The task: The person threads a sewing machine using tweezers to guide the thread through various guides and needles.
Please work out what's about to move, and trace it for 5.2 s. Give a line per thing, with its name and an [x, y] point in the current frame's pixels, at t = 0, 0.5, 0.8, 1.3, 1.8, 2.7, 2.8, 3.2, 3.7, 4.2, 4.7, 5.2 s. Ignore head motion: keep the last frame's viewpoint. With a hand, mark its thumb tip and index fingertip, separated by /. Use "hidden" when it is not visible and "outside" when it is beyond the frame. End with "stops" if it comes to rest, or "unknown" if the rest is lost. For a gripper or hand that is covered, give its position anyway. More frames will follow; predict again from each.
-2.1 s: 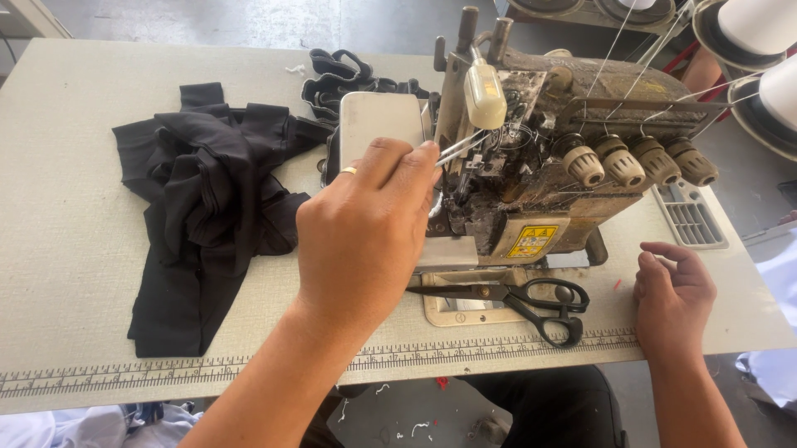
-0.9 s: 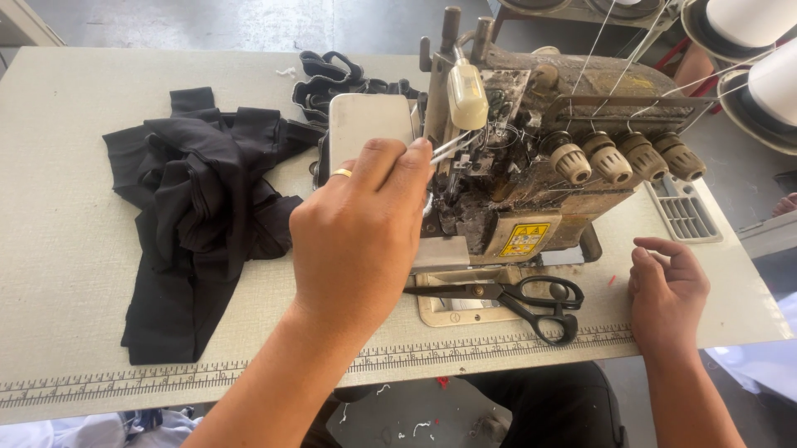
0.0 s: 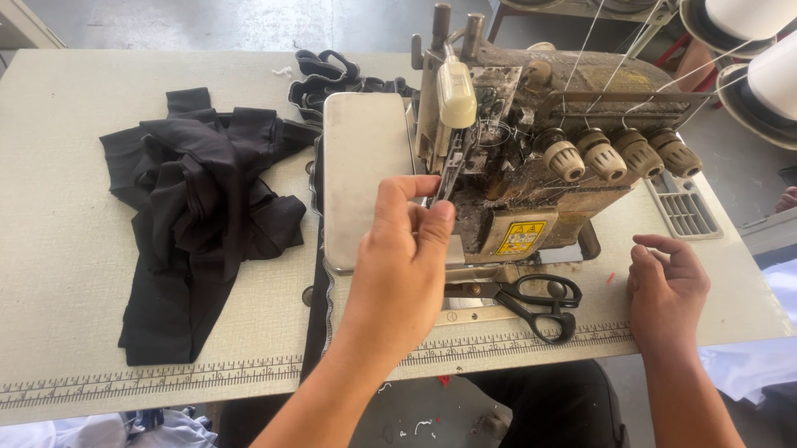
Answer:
curved metal tweezers: [446, 180] [447, 178] [450, 174] [447, 187] [424, 284] [405, 233] [419, 226] [443, 251] [458, 246] [484, 264] [493, 289] [492, 300]
white thread strand: [488, 132] [486, 131] [486, 133] [475, 144] [451, 212] [450, 203] [449, 200] [454, 196] [459, 193] [486, 216] [508, 238] [532, 241]
left hand: [444, 206]/[441, 196] [448, 202]/[437, 197] [446, 198]/[438, 199] [441, 218]/[434, 230] [420, 308]/[412, 316] [420, 245]/[414, 241] [441, 236]/[428, 212] [433, 261]/[442, 230] [422, 243]/[441, 217] [456, 256]/[470, 237] [453, 273]/[466, 264] [464, 284]/[476, 287]
right hand: [641, 253]/[633, 245] [641, 253]/[634, 246] [641, 253]/[634, 246] [641, 255]/[634, 249] [530, 271]/[504, 272] [439, 254]/[447, 273] [435, 262]/[451, 287] [441, 293]/[449, 306] [549, 329]/[547, 316] [561, 326]/[561, 319] [617, 344]/[621, 335] [621, 340]/[627, 331]

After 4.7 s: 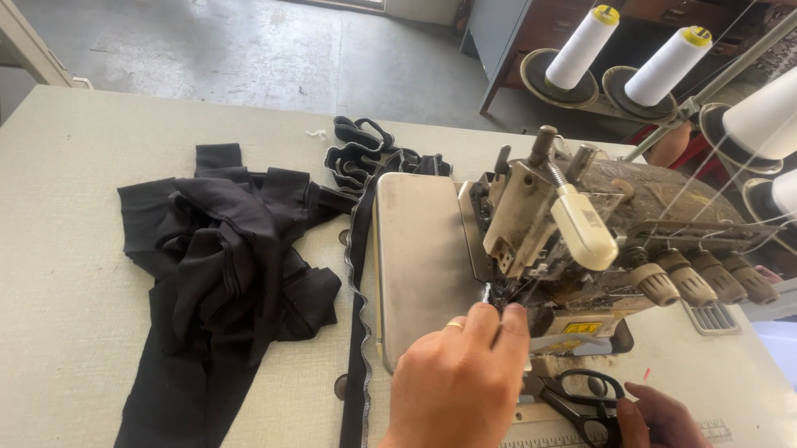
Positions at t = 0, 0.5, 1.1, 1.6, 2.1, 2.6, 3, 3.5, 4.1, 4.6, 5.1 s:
curved metal tweezers: [533, 342] [533, 353] [532, 366] [524, 376] [521, 375] [518, 380] [518, 373] [530, 361] [519, 375] [511, 347] [494, 276]
white thread strand: [529, 292] [550, 296] [527, 293] [510, 296] [504, 292] [499, 285] [501, 287] [504, 285] [502, 282] [510, 253] [508, 250]
left hand: [493, 325]/[506, 317] [500, 335]/[514, 339] [507, 345]/[513, 323] [499, 355]/[506, 325] [495, 356]/[505, 322] [484, 361]/[505, 317] [486, 359]/[506, 318] [519, 350]/[516, 309] [494, 367]/[507, 318] [505, 347]/[507, 305] [474, 273]/[484, 263]
right hand: [624, 399]/[627, 390] [627, 395]/[631, 387] [617, 387]/[623, 380] [602, 387]/[610, 377] [602, 386]/[608, 375] [598, 385]/[606, 374] [598, 387]/[605, 376] [597, 390]/[604, 379] [554, 321]/[535, 310] [514, 287]/[503, 299] [516, 297]/[521, 331]

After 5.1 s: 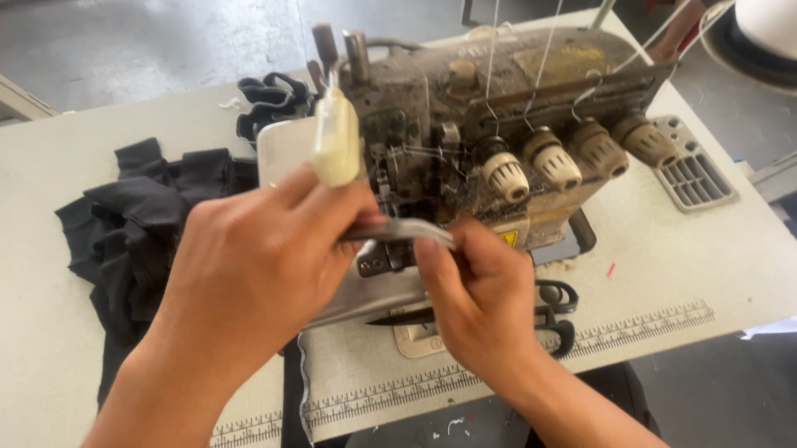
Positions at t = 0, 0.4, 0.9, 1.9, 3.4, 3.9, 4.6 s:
curved metal tweezers: [380, 230] [397, 212] [391, 210] [402, 183] [369, 185] [371, 186] [354, 191]
white thread strand: [398, 193] [389, 172] [389, 158] [393, 152] [365, 157] stops
left hand: [358, 232]/[359, 219] [397, 172]/[348, 195] [394, 149]/[342, 192] [362, 135]/[348, 191] [340, 149]/[333, 183] [331, 159]/[324, 190] [340, 150]/[325, 188]
right hand: [428, 244]/[440, 281] [404, 207]/[414, 237] [407, 188]/[421, 230] [403, 194]/[423, 244] [377, 217]/[399, 253] [398, 200]/[424, 248] [394, 202]/[420, 248]

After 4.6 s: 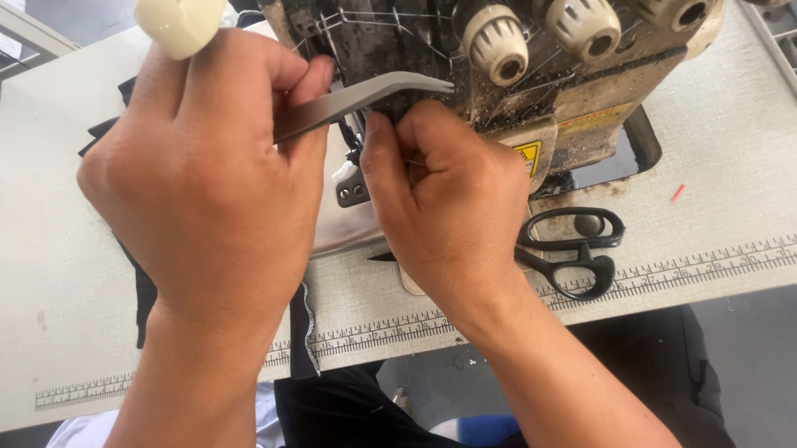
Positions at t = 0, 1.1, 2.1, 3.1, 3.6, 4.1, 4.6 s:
curved metal tweezers: [327, 108] [257, 258] [389, 222] [360, 396] outside outside hidden
white thread strand: [336, 60] [355, 166] [435, 173] [331, 211] [452, 213] [397, 235] [475, 212]
left hand: [307, 52]/[279, 104] [266, 193]/[234, 206] [336, 215]/[334, 247] [312, 328]/[338, 340] [418, 346]/[440, 286] [368, 306]/[384, 304] [424, 401]/[422, 344]
right hand: [381, 121]/[417, 183] [358, 261]/[381, 290] [443, 322]/[458, 331] unknown

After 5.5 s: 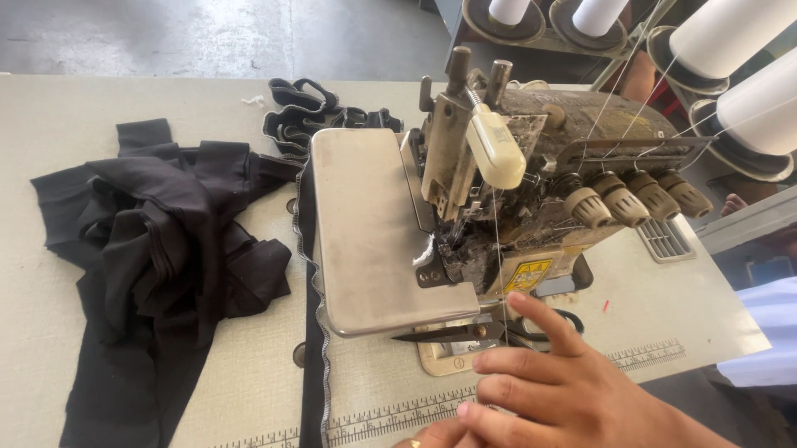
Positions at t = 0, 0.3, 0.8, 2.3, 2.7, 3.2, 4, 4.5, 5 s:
curved metal tweezers: hidden hidden hidden [453, 259] [457, 263] [459, 270] [456, 270] [462, 272] [481, 329]
white thread strand: [501, 268] [492, 259] [481, 252] [542, 246] [520, 272] [512, 282] [513, 276] [510, 279] [508, 270]
left hand: [485, 412]/[483, 388] [468, 433]/[479, 423] [473, 440]/[473, 434] [442, 275]/[436, 252] [439, 272]/[441, 269] [442, 280]/[442, 266] [437, 280]/[440, 266] [443, 287]/[442, 267] [484, 344]/[505, 319]
right hand: [479, 438]/[470, 414] [506, 437]/[472, 411] [508, 428]/[493, 416] [579, 322]/[565, 272] [567, 324]/[550, 253] [563, 333]/[540, 258] [559, 328]/[541, 256] [562, 325]/[534, 257] [573, 328]/[551, 275]

